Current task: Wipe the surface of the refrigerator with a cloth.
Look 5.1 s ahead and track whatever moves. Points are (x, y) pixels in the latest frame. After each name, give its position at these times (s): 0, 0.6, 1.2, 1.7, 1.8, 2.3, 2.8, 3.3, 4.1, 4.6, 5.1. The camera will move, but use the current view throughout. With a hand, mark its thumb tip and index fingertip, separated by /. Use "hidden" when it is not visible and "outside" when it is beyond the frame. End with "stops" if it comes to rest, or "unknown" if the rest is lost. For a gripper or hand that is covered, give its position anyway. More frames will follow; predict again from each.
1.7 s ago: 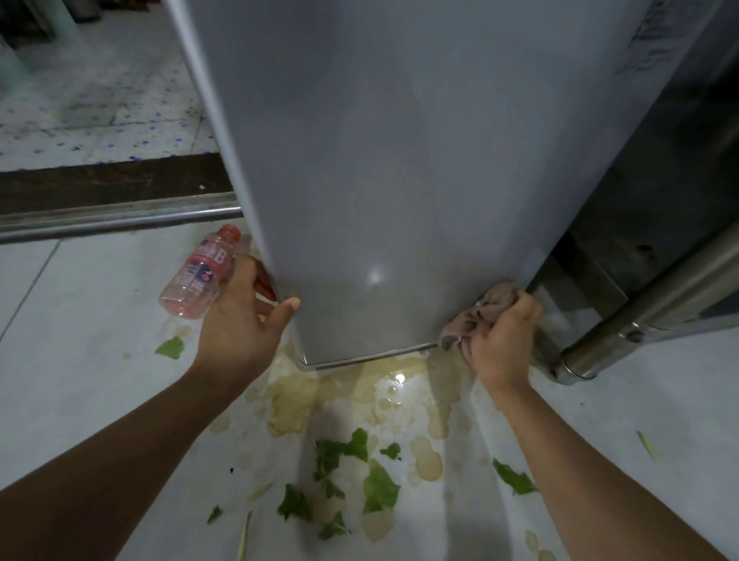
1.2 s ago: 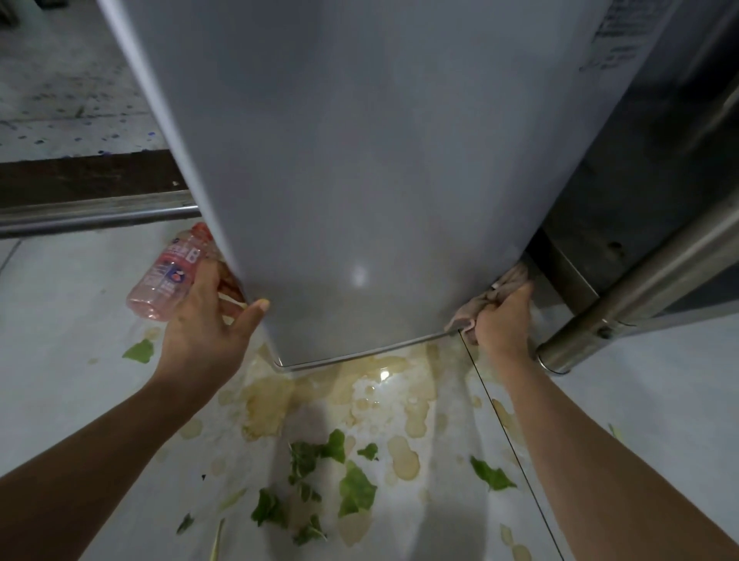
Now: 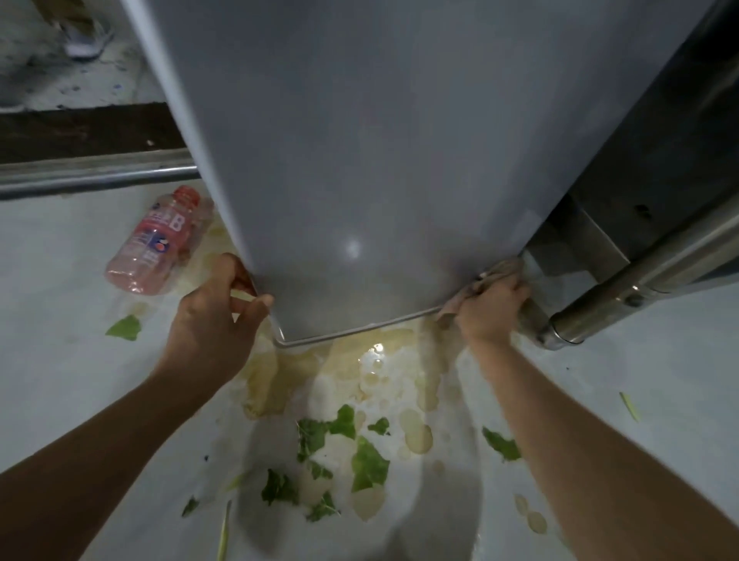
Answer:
brown cleaning cloth: (480, 285) (399, 301) (321, 317) (264, 328) (268, 336) (340, 341) (464, 311) (489, 297) (465, 289) (328, 331) hidden
left hand: (266, 293)/(249, 280) (267, 295)/(252, 284) (232, 305)/(255, 285) (187, 313)/(209, 291) (190, 314)/(208, 294) (259, 311)/(252, 279) (262, 298)/(252, 288) (265, 299)/(263, 282) (240, 312)/(242, 289) (66, 352)/(78, 319) unknown
right hand: (478, 294)/(504, 275) (397, 315)/(439, 282) (311, 336)/(336, 308) (272, 322)/(315, 317) (276, 330)/(317, 324) (355, 329)/(367, 323) (490, 284)/(491, 291) (505, 287)/(508, 272) (466, 278)/(481, 252) (342, 317)/(338, 265) unknown

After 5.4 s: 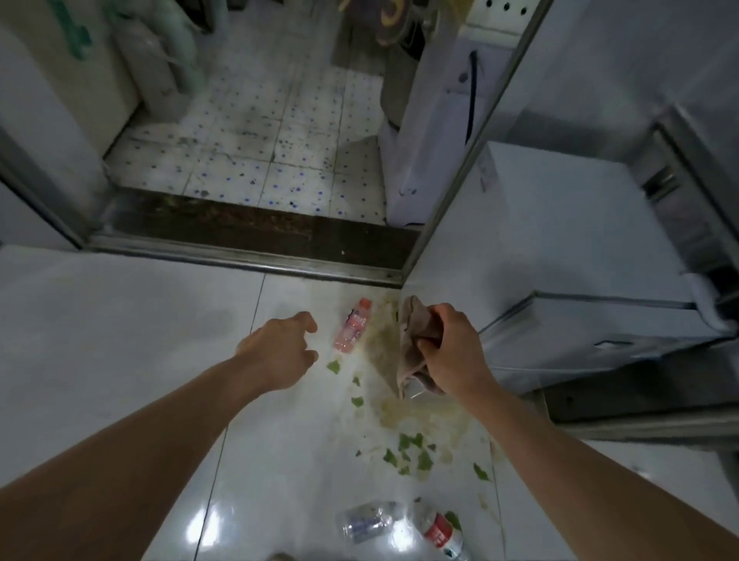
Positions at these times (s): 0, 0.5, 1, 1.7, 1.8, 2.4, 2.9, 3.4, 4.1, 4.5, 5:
brown cleaning cloth: (415, 341) (489, 247) (547, 199) (540, 223) (534, 213) (539, 249) (541, 272) (490, 302) (500, 224) (468, 227) (474, 203)
left hand: (317, 348)/(316, 326) (367, 233)/(370, 218) (457, 167)/(464, 159) (477, 178)/(506, 174) (470, 179)/(501, 178) (479, 193)/(498, 185) (497, 189)/(506, 189) (483, 192)/(508, 184) (483, 169)/(505, 160) (470, 161)/(495, 145) (464, 161)/(482, 140)
right hand: (421, 334)/(425, 310) (497, 243)/(504, 222) (553, 204)/(568, 186) (532, 232)/(549, 220) (520, 223)/(539, 211) (521, 259)/(542, 249) (525, 285)/(556, 270) (475, 322)/(488, 298) (486, 243)/(499, 219) (452, 245)/(461, 224) (461, 228)/(467, 201)

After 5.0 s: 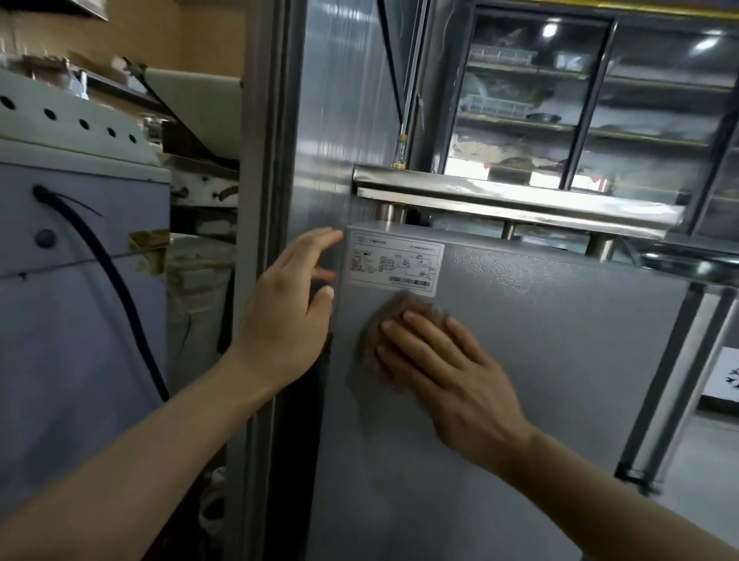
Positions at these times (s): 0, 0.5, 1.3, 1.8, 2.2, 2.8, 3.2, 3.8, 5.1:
brown cleaning cloth: (395, 326) (361, 322) (336, 430) (401, 472) (501, 331) (592, 350) (590, 466) (568, 542) (408, 545)
left hand: (325, 284)/(342, 225) (299, 319)/(301, 261) (280, 417)/(290, 365) (362, 405)/(325, 351) (365, 406)/(324, 352) (383, 430)/(319, 373) (399, 457)/(361, 391) (448, 469)/(466, 402) (334, 499)/(373, 453)
right hand: (418, 376)/(384, 335) (374, 375)/(339, 338) (362, 464)/(330, 437) (425, 522)/(389, 482) (505, 365)/(501, 328) (604, 388)/(606, 345) (608, 494)/(607, 449) outside/(563, 547) outside/(413, 549)

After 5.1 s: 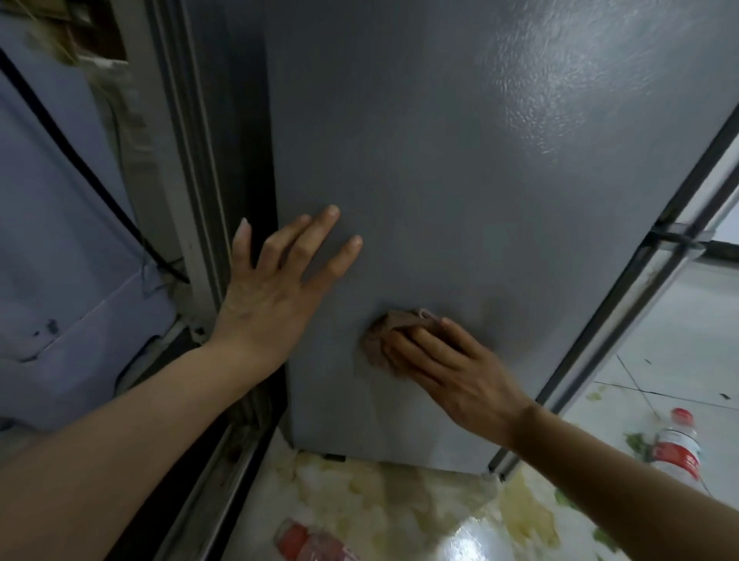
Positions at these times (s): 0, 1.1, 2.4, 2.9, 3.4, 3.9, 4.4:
brown cleaning cloth: (393, 333) (321, 317) (386, 389) (450, 369) (520, 351) (532, 359) (481, 423)
left hand: (312, 295)/(347, 230) (246, 343)/(242, 275) (323, 358)/(284, 286) (348, 392)/(356, 314) (351, 364)/(394, 320) (342, 395)/(383, 354) (341, 388)/(383, 360)
right hand: (431, 361)/(398, 336) (354, 337)/(333, 324) (424, 419)/(382, 402) (469, 391)/(450, 372) (543, 372)/(526, 362) (542, 378)/(525, 368) (491, 438)/(473, 422)

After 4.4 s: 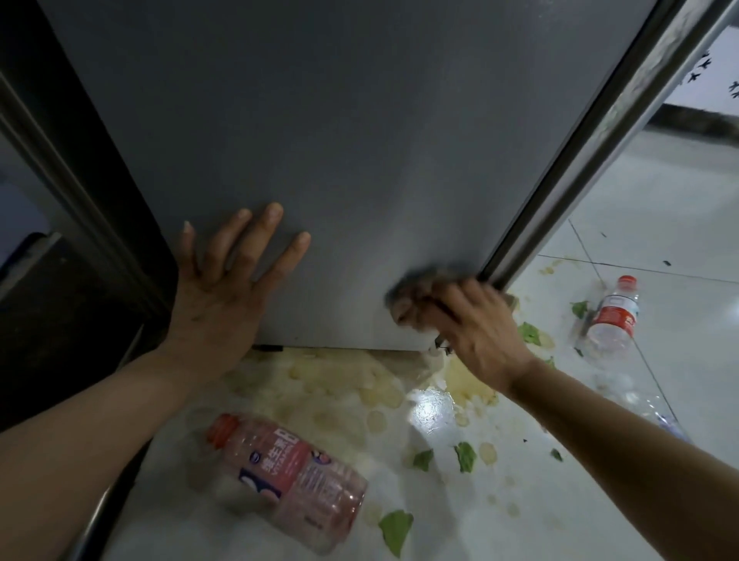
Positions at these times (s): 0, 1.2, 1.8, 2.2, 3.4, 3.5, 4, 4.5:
brown cleaning cloth: (423, 297) (263, 261) (192, 249) (216, 320) (323, 345) (369, 348) (342, 339) (437, 360)
left hand: (250, 269)/(295, 227) (157, 303)/(183, 234) (120, 335)/(120, 256) (127, 349)/(135, 279) (192, 350)/(229, 291) (221, 346)/(264, 298) (282, 328)/(313, 296) (290, 339)/(316, 300)
right hand: (434, 312)/(414, 297) (300, 276)/(267, 251) (232, 270)/(194, 239) (252, 338)/(202, 321) (367, 337)/(326, 351) (415, 346)/(373, 346) (384, 358)/(329, 346) (450, 376)/(447, 357)

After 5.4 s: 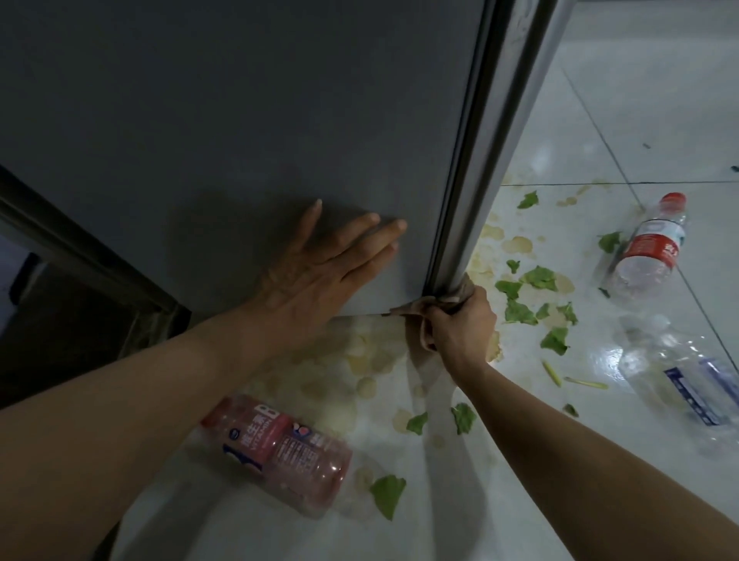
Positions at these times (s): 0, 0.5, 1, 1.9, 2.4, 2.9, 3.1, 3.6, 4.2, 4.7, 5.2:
brown cleaning cloth: (435, 310) (461, 244) outside hidden hidden hidden hidden hidden hidden hidden hidden
left hand: (339, 262)/(391, 230) (350, 233)/(388, 194) (309, 34)/outside unknown
right hand: (432, 307)/(456, 297) (448, 241)/(488, 215) outside unknown

